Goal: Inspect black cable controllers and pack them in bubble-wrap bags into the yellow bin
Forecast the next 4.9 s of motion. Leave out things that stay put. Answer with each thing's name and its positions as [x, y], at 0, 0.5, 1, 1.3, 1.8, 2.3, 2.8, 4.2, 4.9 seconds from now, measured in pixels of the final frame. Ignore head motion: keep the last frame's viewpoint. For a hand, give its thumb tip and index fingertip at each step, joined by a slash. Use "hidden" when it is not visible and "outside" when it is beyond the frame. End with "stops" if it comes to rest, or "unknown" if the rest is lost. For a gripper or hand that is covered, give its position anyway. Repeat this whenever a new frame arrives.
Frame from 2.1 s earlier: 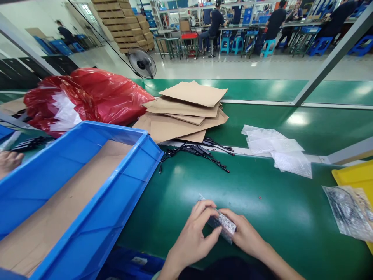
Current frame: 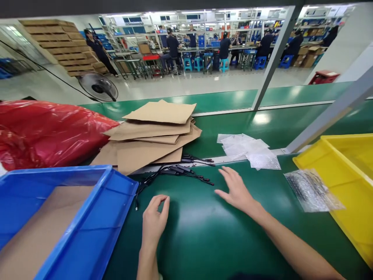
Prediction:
black cable controller: hidden hidden hidden hidden [165, 209] [124, 226] [188, 213] [194, 203] [207, 210]
bunch of black cable controllers: [178, 169] [180, 168] [172, 174] [175, 187] [178, 198] [187, 194] stops
left hand: [168, 199]/[169, 201] [165, 201]/[170, 202] [158, 201]/[163, 202] [156, 201]/[160, 200] [165, 213]/[174, 207] [107, 228]/[125, 206] [187, 204]/[190, 201] [196, 200]/[195, 192] [212, 211]/[212, 201]
right hand: [216, 188]/[218, 170] [170, 168]/[179, 148] [166, 181]/[174, 157] [166, 200]/[166, 176] [185, 209]/[178, 195] [220, 203]/[216, 203] [206, 244]/[195, 244] [225, 207]/[218, 205] [226, 207]/[220, 205]

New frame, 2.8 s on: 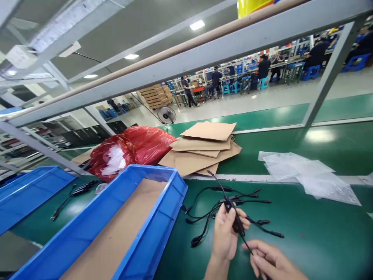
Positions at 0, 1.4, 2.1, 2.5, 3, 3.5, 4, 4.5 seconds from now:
black cable controller: [234, 218] [238, 213] [252, 223] [264, 233] [269, 236] [267, 233] [278, 248] [268, 245]
left hand: [235, 208]/[236, 207] [241, 209]/[239, 203] [258, 225]/[256, 216] [274, 238]/[276, 233] [278, 241]/[278, 226] [276, 239]/[277, 229] [287, 262]/[289, 268] [277, 254]/[280, 266]
right hand: [254, 254]/[240, 255] [272, 228]/[264, 223] [274, 227]/[267, 222] [276, 228]/[267, 223] [277, 228]/[266, 221] [274, 225]/[267, 227] [286, 217]/[276, 218] [310, 212]/[297, 211]

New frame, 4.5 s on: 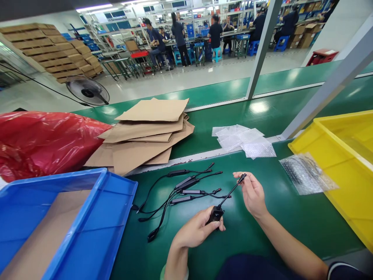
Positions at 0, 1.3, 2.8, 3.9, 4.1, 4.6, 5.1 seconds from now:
black cable controller: [215, 216] [199, 199] [219, 198] [251, 184] [253, 184] [249, 188] [248, 191]
bubble-wrap bag: hidden hidden [266, 146] [264, 146] [253, 135] [234, 163] [234, 165]
left hand: [221, 221]/[224, 228] [203, 196]/[204, 195] [202, 171]/[218, 182] [254, 155]/[253, 159] [239, 152]/[239, 154] [233, 184]/[233, 185] [231, 181]/[232, 184]
right hand: [246, 176]/[238, 177] [211, 205]/[208, 205] [225, 206]/[226, 212] [260, 193]/[251, 198] [262, 189]/[253, 196] [257, 195]/[255, 204] [255, 198]/[255, 206]

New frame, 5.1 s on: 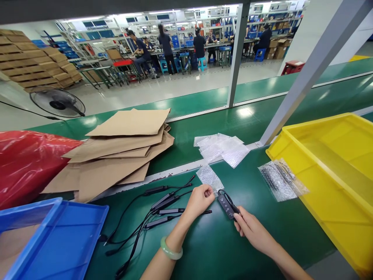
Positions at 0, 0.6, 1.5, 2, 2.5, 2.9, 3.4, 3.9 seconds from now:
black cable controller: [227, 205] [229, 207] [227, 209] [218, 215] [212, 221] [208, 235] [228, 213] [272, 178]
bubble-wrap bag: [210, 180] [213, 181] [215, 202] [216, 217] [207, 225] [201, 240] [225, 215] [270, 178]
left hand: [211, 195]/[212, 199] [216, 199]/[218, 202] [227, 217]/[228, 220] [208, 213]/[213, 209] [198, 218]/[200, 209] [190, 216]/[194, 219] [184, 216]/[190, 219] [188, 214]/[192, 218]
right hand: [233, 213]/[235, 221] [234, 212]/[236, 223] [228, 214]/[227, 214] [224, 226]/[216, 207] [216, 222]/[207, 214] [210, 238]/[204, 223] [232, 212]/[228, 206] [263, 186]/[274, 175]

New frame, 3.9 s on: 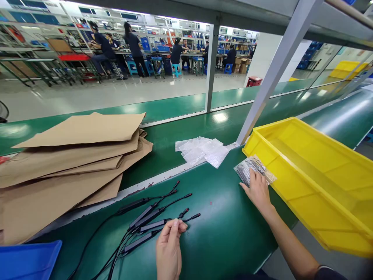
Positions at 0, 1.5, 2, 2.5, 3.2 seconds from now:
stack of bubble-wrapped controllers: [256, 170] hidden hidden [248, 176] [236, 198]

